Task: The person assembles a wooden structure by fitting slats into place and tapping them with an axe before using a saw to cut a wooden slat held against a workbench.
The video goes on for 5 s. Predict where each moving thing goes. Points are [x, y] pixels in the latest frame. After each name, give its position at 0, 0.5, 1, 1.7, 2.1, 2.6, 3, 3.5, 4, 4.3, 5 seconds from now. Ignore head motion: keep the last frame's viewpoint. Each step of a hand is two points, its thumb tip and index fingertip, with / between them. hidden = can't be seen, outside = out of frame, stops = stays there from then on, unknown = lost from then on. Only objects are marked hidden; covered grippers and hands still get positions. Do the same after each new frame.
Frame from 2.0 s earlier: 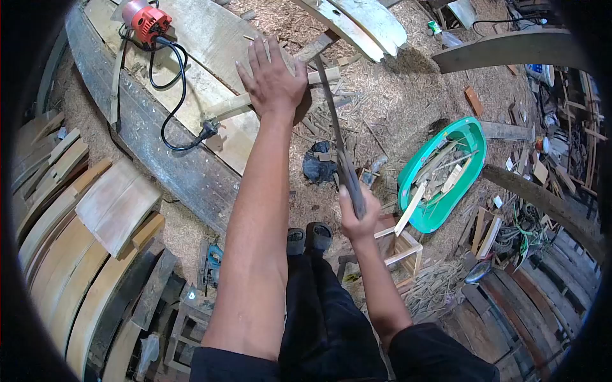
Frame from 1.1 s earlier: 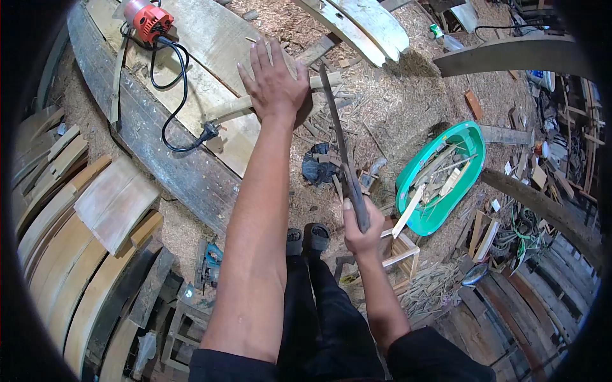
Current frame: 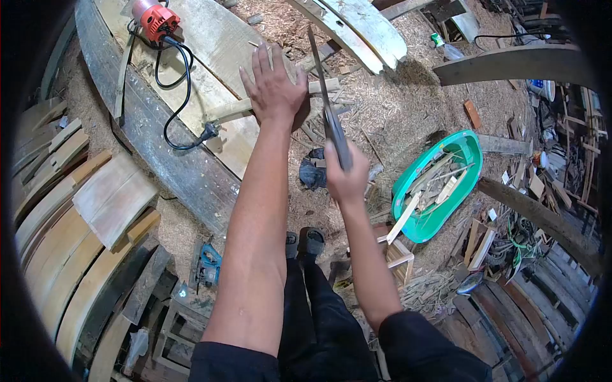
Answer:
hand saw with dark handle: [327, 103] [324, 163] [327, 104] [337, 150] [334, 149] [335, 148] [332, 131] [333, 137] [333, 142] [324, 82] [334, 140]
left hand: [300, 69]/[273, 45] [294, 62]/[264, 44] [285, 61]/[257, 44] unknown
right hand: [330, 145]/[331, 154] [325, 193]/[331, 201] [331, 149]/[334, 160] [339, 192]/[339, 200] [336, 200]/[338, 208] [337, 196]/[338, 202] [335, 177]/[337, 185] [334, 186]/[336, 196] [335, 191]/[337, 199] [331, 133]/[333, 144] [337, 192]/[338, 198]

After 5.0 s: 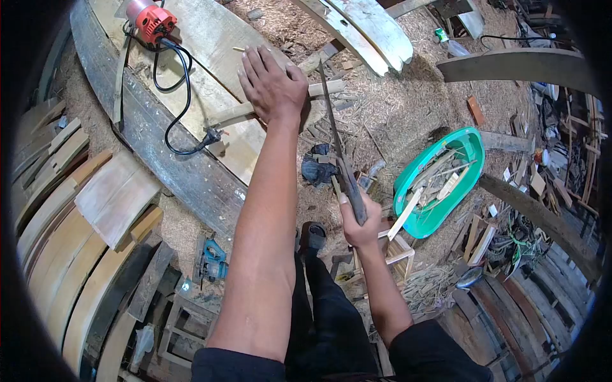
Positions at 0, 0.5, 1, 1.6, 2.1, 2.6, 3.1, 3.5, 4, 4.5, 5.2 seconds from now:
hand saw with dark handle: [338, 145] [337, 141] [336, 128] [333, 123] [330, 129] [331, 136] [333, 145] [331, 125] [331, 143] [330, 152] [330, 125]
right hand: [341, 197]/[342, 203] [339, 187]/[343, 201] [337, 173]/[338, 183] [340, 174]/[334, 191] [332, 181]/[329, 194] [334, 191]/[333, 204] [338, 202]/[336, 216] [333, 177]/[330, 192] [332, 196]/[331, 207] [332, 207]/[331, 220] [335, 172]/[333, 189]

